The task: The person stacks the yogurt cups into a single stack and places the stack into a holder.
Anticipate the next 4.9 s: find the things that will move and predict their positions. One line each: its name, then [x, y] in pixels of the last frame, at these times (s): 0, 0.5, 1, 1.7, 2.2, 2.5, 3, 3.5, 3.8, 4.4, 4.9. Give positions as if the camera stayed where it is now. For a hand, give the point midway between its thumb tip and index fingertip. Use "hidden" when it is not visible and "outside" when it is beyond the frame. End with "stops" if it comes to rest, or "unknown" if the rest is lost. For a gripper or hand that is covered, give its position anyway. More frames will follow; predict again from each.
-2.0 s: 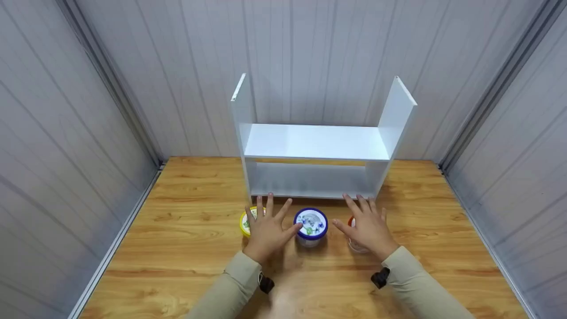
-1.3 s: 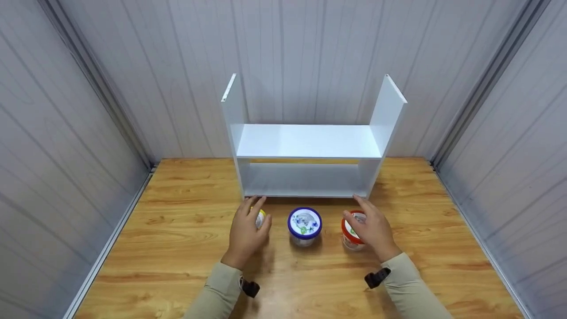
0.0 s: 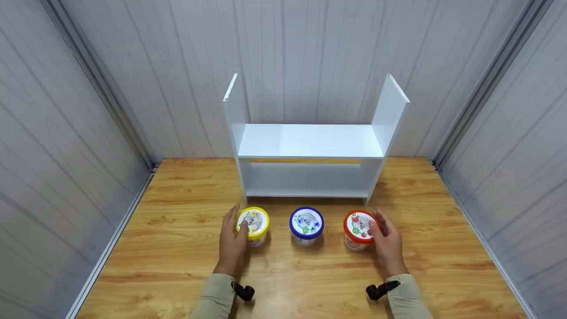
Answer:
right hand: [372, 214] [372, 218] [372, 221] [373, 220] [370, 225] [368, 227] stops

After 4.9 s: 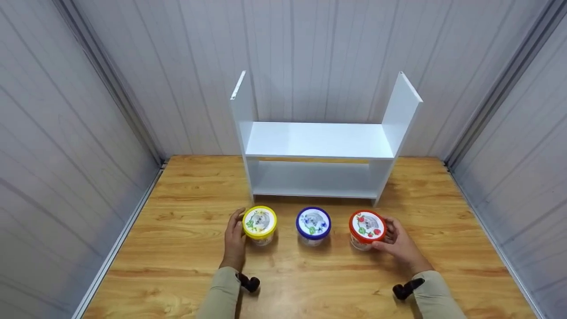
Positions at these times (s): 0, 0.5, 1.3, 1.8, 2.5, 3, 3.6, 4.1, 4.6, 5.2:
yogurt cup with red lid: [366, 230] [366, 230] [366, 229] [365, 228] [365, 223] [362, 217] [357, 211] [349, 205] [343, 202] [334, 199]
right hand: [373, 228] [373, 225] [371, 223] [371, 222] [371, 217] [369, 212] [363, 205] [355, 200] [349, 196] [340, 193]

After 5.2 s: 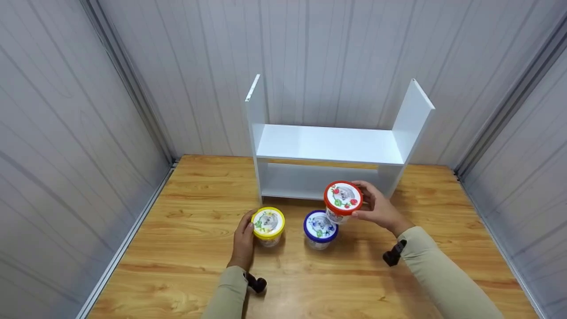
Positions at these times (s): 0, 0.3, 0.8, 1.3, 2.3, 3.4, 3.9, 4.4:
yogurt cup with red lid: [342, 203] [337, 202] [331, 203] [326, 202] [310, 202] [297, 204] [291, 204] [285, 206]
right hand: [348, 197] [343, 197] [337, 196] [331, 196] [316, 196] [302, 198] [296, 198] [290, 199]

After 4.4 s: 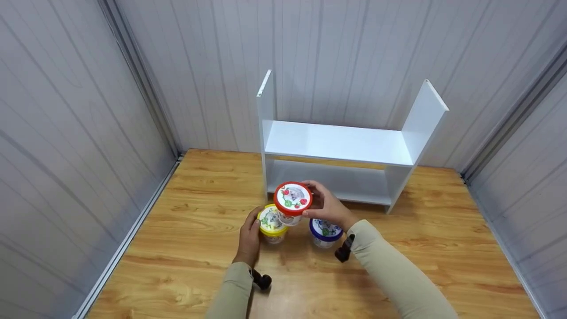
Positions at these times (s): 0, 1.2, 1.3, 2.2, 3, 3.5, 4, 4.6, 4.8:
yogurt cup with red lid: [292, 203] [283, 205] [281, 206] [276, 206] stops
right hand: [297, 197] [288, 199] [287, 200] [281, 200] [278, 200] [277, 201] [284, 196] [304, 199] [312, 202]

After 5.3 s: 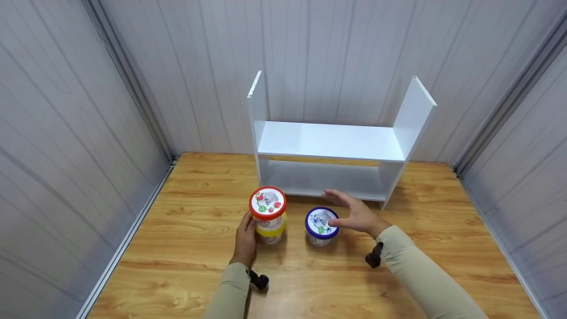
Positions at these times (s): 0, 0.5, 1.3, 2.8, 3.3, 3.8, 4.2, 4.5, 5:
yogurt cup with blue lid: [322, 227] [322, 227] [322, 227] [323, 228] [322, 227] [323, 224] [324, 221] [326, 218] [327, 215]
right hand: [323, 206] [329, 214] [330, 219] [327, 221] [328, 221] [328, 217] [330, 214] [331, 211] [332, 208]

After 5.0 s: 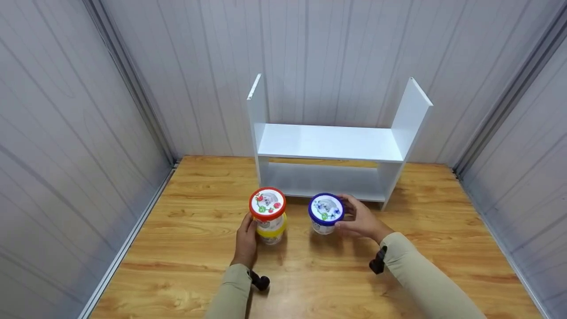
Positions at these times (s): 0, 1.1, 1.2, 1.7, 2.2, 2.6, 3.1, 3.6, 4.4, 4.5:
yogurt cup with blue lid: [326, 214] [326, 206] [326, 205] [326, 201] [325, 196] [325, 194] [323, 191] [321, 188] [316, 185] [315, 185]
right hand: [332, 208] [332, 200] [332, 200] [332, 196] [332, 192] [331, 189] [330, 186] [327, 182] [323, 179] [321, 179]

